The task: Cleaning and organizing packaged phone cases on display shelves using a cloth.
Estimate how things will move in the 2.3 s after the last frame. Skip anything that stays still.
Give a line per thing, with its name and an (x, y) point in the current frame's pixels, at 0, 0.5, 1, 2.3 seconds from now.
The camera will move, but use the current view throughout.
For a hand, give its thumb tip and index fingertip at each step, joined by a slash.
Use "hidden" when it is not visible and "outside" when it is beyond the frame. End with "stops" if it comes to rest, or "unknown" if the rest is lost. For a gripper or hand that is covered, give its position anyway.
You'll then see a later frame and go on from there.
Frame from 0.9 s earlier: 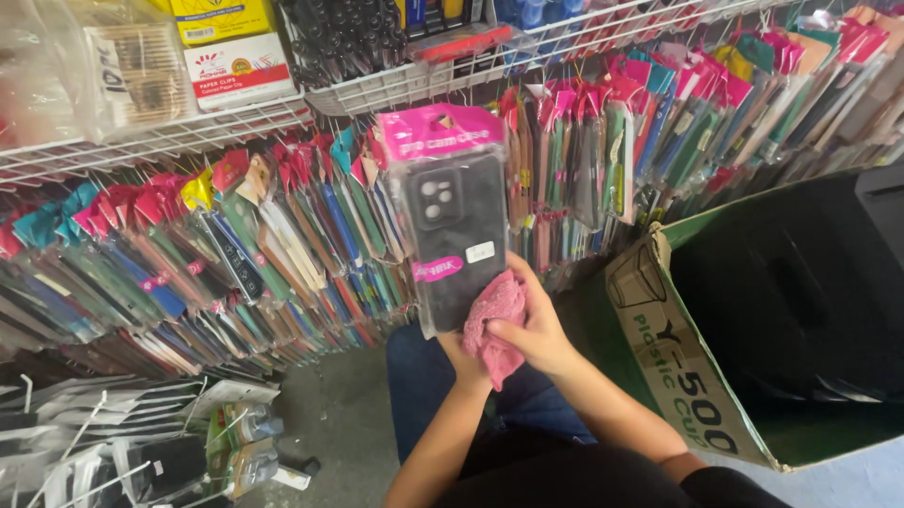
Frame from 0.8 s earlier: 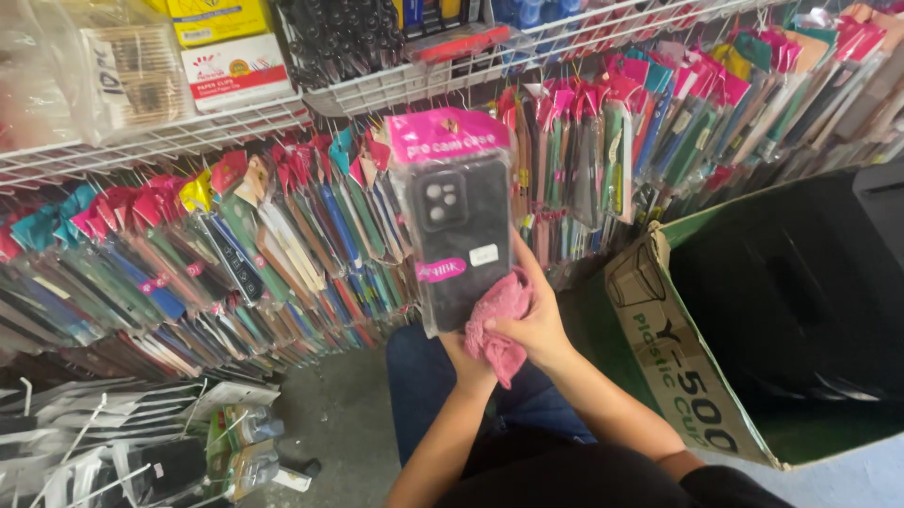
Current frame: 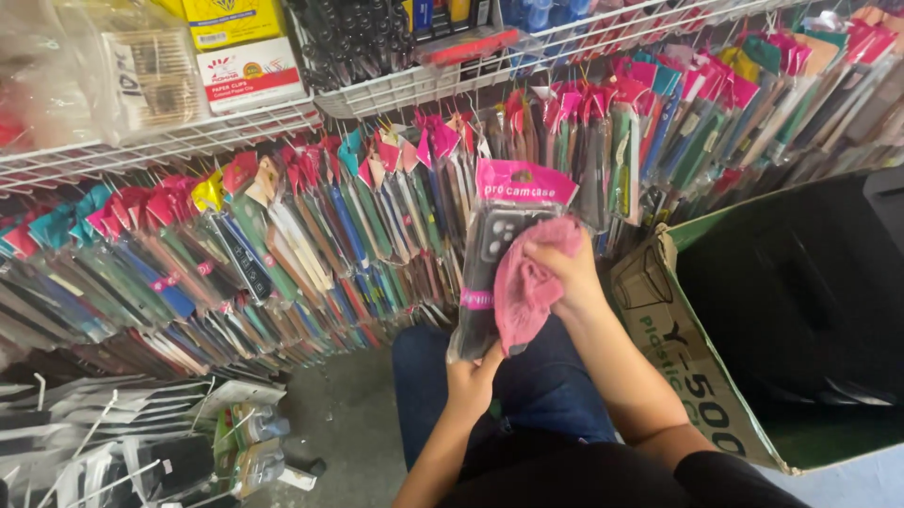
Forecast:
black phone case in pink-topped packet: (501, 261) (484, 290) (471, 325) (491, 153)
pink cloth: (533, 279) (532, 265) (671, 184) (494, 215)
left hand: (507, 343)/(500, 328) (485, 370)/(482, 362) (461, 393)/(451, 371) (465, 235)/(432, 194)
right hand: (527, 246)/(538, 233) (539, 234)/(536, 219) (729, 166)/(719, 157) (489, 213)/(503, 205)

